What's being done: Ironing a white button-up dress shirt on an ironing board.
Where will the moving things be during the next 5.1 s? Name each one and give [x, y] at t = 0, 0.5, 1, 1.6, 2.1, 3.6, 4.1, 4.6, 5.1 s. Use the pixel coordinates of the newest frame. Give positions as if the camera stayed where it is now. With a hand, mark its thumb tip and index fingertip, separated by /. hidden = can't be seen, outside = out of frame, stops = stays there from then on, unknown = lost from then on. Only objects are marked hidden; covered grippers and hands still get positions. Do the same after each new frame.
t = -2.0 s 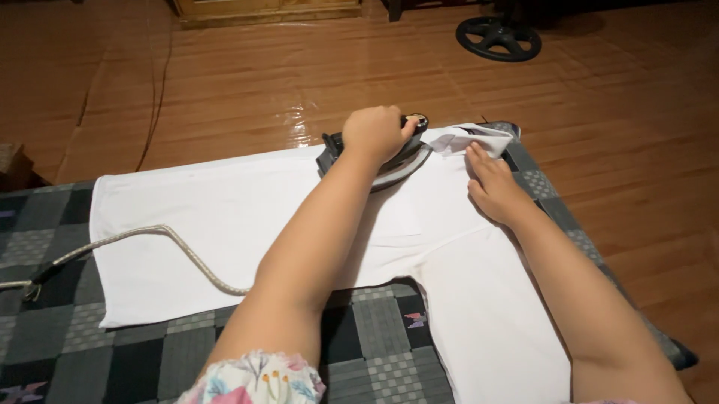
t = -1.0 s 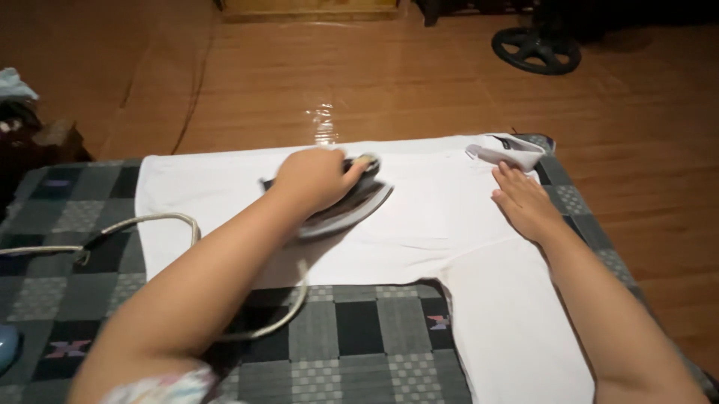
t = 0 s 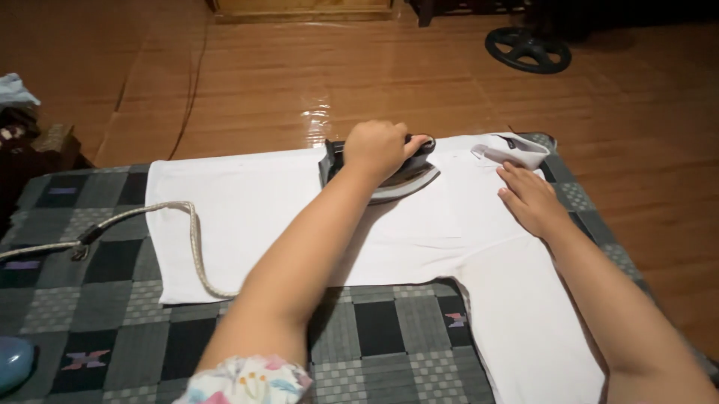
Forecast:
black and silver corded iron: [380, 171] [332, 168] [163, 206] [305, 169] [156, 189] [339, 210] [390, 243] [342, 251] [217, 219]
left hand: [423, 140]/[395, 141] [370, 128]/[346, 138] [181, 162]/[149, 177] [342, 130]/[321, 139] [178, 135]/[158, 156] [379, 193]/[351, 191] [444, 226]/[412, 226] [389, 245]/[358, 237] [243, 195]/[212, 187]
right hand: [500, 190]/[496, 170] [502, 190]/[497, 169] [502, 191]/[502, 178] [392, 177]/[393, 156] [415, 166]/[400, 159] [449, 200]/[436, 184] [454, 199]/[435, 185] [454, 198]/[435, 183] [439, 201]/[434, 177]

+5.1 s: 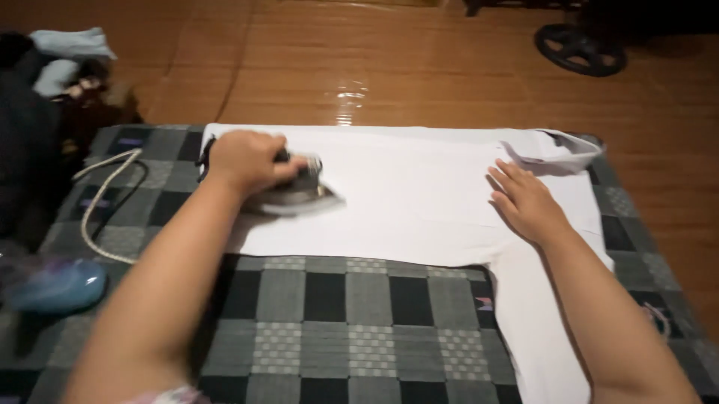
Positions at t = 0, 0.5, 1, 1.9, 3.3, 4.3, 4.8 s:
black and silver corded iron: [272, 185] [370, 141] [246, 143] [271, 221] [281, 165] [488, 175] [488, 191]
left hand: [300, 164]/[270, 153] [408, 90]/[385, 106] [265, 86]/[245, 111] [299, 189]/[276, 193] [306, 126]/[289, 135] [551, 159]/[511, 157] [557, 165]/[515, 169]
right hand: [493, 195]/[489, 170] [482, 201]/[485, 170] [491, 198]/[492, 174] [491, 195]/[492, 171] [509, 191]/[510, 173] [583, 223]/[597, 197] [582, 234]/[590, 198]

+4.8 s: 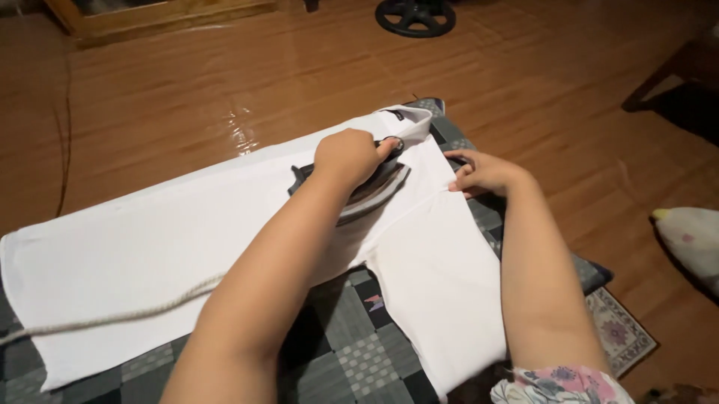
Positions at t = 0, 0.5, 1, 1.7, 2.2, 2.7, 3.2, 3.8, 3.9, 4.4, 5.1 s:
black and silver corded iron: [351, 186] [402, 209] [424, 213] [333, 213] [273, 268] [211, 284] [123, 227] [208, 192] [170, 203] [12, 272] outside
left hand: [395, 143]/[367, 156] [446, 189]/[414, 194] [469, 202]/[440, 202] [374, 176]/[344, 188] [322, 235]/[294, 240] [270, 251]/[233, 256] [163, 165]/[135, 176] [258, 126]/[239, 147] [221, 133]/[206, 161] [81, 202]/[66, 212] outside
right hand: [450, 190]/[448, 155] [453, 178]/[455, 152] [478, 142]/[455, 149] [455, 168]/[453, 147] [450, 180]/[449, 150] [457, 168]/[453, 154] [449, 166]/[452, 144] [441, 172]/[446, 146] [440, 175]/[447, 147] [305, 188]/[299, 168] [245, 189]/[247, 171]

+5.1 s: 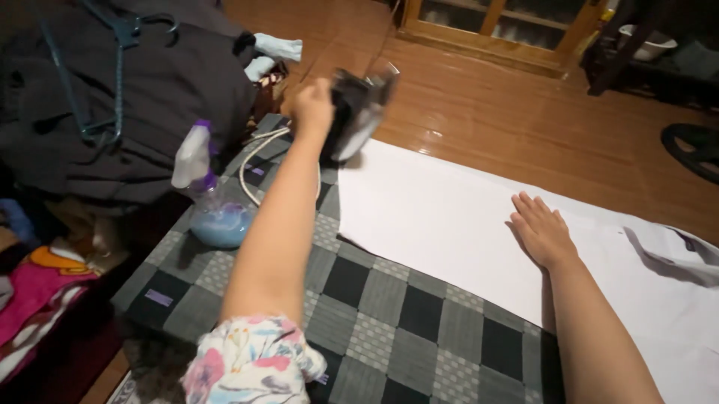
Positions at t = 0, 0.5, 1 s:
black and silver corded iron: [352, 114] [286, 108] [270, 96]
left hand: [322, 81]/[328, 93] [240, 117]/[247, 118] [428, 119]/[406, 80]
right hand: [512, 212]/[513, 198] [510, 216]/[518, 201] [513, 212]/[527, 192]

